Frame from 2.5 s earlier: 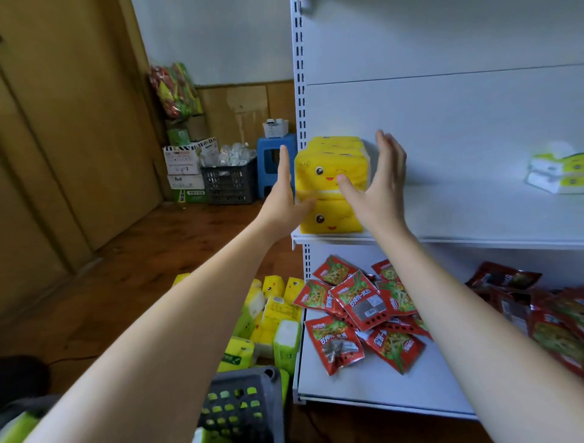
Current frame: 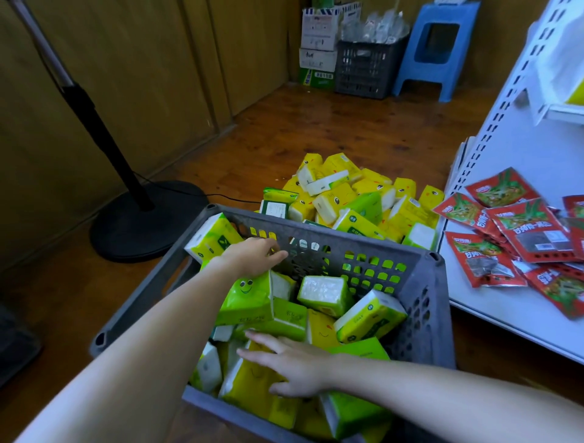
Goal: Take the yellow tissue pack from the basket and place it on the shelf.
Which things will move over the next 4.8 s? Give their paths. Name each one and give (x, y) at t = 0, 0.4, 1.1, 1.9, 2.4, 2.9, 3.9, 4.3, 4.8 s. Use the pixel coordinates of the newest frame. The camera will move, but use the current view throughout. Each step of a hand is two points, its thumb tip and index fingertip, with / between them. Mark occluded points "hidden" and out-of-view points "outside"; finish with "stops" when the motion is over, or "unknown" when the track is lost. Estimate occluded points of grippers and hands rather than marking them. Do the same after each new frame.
yellow tissue pack with a winking face: (260, 385) (277, 388) (337, 223) (436, 3) outside outside outside outside hidden
left hand: (287, 250)/(278, 252) (286, 247)/(278, 243) (300, 201)/(298, 206) outside outside outside outside (357, 148)/(350, 156) (289, 261)/(281, 249)
right hand: (268, 383)/(237, 343) (281, 360)/(271, 346) (364, 207)/(386, 213) (423, 56)/outside outside outside outside (412, 122)/(410, 91) (311, 329)/(307, 299)

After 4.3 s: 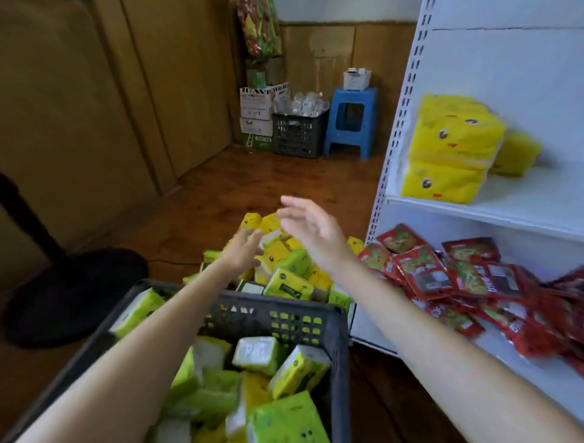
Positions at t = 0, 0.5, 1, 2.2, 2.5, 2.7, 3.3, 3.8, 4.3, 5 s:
yellow tissue pack with a winking face: (248, 402) (248, 402) (234, 418) (245, 387) (227, 341) (231, 321) (248, 287) (252, 291) (252, 292) (264, 290)
left hand: (260, 230)/(259, 234) (209, 334)/(205, 321) (207, 351)/(207, 320) (204, 338)/(204, 310) (216, 310)/(213, 287) (233, 317)/(231, 271) (244, 297)/(241, 261) (258, 305)/(245, 270) (241, 289)/(232, 292) (239, 264)/(233, 254)
right hand: (281, 223)/(277, 201) (237, 399)/(235, 366) (237, 428)/(235, 360) (253, 368)/(248, 334) (237, 317)/(232, 285) (242, 295)/(239, 266) (265, 258)/(263, 243) (268, 294)/(271, 276) (272, 290)/(277, 287) (299, 288)/(299, 284)

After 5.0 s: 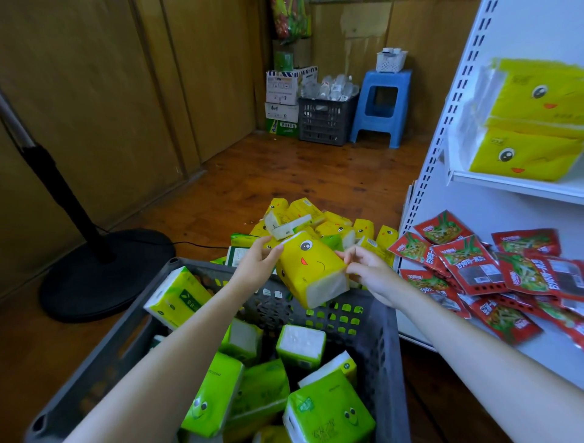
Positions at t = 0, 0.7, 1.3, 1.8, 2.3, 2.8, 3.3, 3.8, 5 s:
yellow tissue pack with a winking face: (311, 269) (315, 270) (317, 274) (312, 271) (308, 269) (310, 268) (314, 228) outside outside
left hand: (282, 242)/(274, 232) (288, 256)/(281, 263) (293, 240)/(287, 249) (281, 240)/(279, 249) (293, 262)/(280, 250) (286, 264)/(278, 248) (292, 218)/(288, 201) outside (536, 57)/(511, 42)
right hand: (346, 271)/(348, 266) (346, 241)/(344, 243) (344, 246)/(340, 246) (341, 243)/(341, 239) (329, 258)/(337, 233) (328, 262)/(326, 238) (327, 247)/(329, 217) outside outside

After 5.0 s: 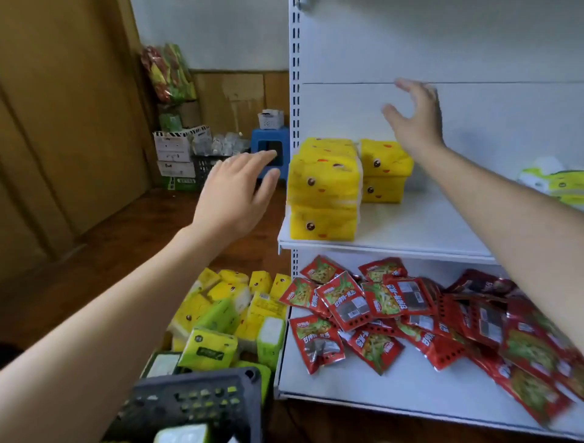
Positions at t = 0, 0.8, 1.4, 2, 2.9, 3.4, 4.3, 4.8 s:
yellow tissue pack with a winking face: outside outside outside outside outside outside (18, 442) (3, 436)
left hand: (277, 169)/(273, 150) outside outside outside outside outside outside/(17, 391) (6, 428)/outside
right hand: (386, 107)/(395, 86) outside outside (192, 422)/(190, 423) outside outside outside/(62, 365) (47, 426)/(69, 350)

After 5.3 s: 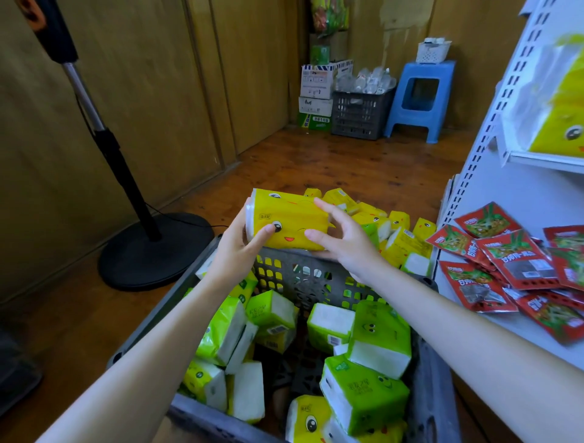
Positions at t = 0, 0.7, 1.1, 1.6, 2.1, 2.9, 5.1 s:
yellow tissue pack with a winking face: (288, 220) (433, 3) outside outside outside stops
yellow tissue pack with a winking face: (370, 434) (370, 434) (370, 434) (370, 434) (370, 434) (370, 434) (349, 422)
green tissue pack with a smiley face: (364, 395) (364, 395) (364, 395) (364, 395) (364, 395) (364, 395) (251, 283)
left hand: (277, 221)/(269, 203) (384, 13)/outside outside outside outside (274, 280)/(267, 256) (286, 298)/(287, 263)
right hand: (304, 229)/(313, 197) (436, 30)/outside outside outside outside (315, 334)/(307, 321) (317, 398)/(313, 394)

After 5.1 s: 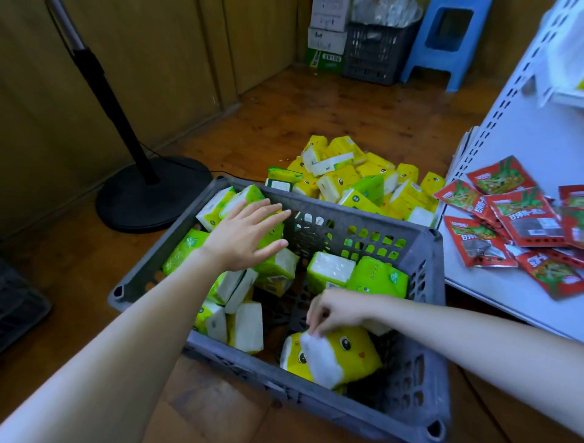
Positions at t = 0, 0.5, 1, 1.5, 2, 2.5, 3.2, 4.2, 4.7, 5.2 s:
yellow tissue pack with a winking face: (341, 355) (312, 257) (316, 207) (303, 172) (349, 113) outside outside hidden hidden hidden
yellow tissue pack with a winking face: (297, 357) (297, 357) (297, 357) (297, 357) (297, 357) (297, 357) (297, 357) (297, 357) (316, 360) (302, 334)
green tissue pack with a smiley face: (253, 217) (269, 220) stops
left hand: (288, 240)/(289, 207) (316, 262)/(315, 199) (306, 199)/(295, 164) (280, 150)/(261, 137) (305, 78)/(317, 77) outside outside (295, 205)/(289, 181) (284, 257)/(289, 234) (293, 258)/(297, 236)
right hand: (313, 334)/(309, 331) (307, 215)/(304, 214) (325, 177)/(336, 158) (310, 190)/(324, 150) (345, 142)/(366, 99) outside outside (313, 228)/(308, 215) (314, 330)/(312, 323) (303, 311)/(300, 309)

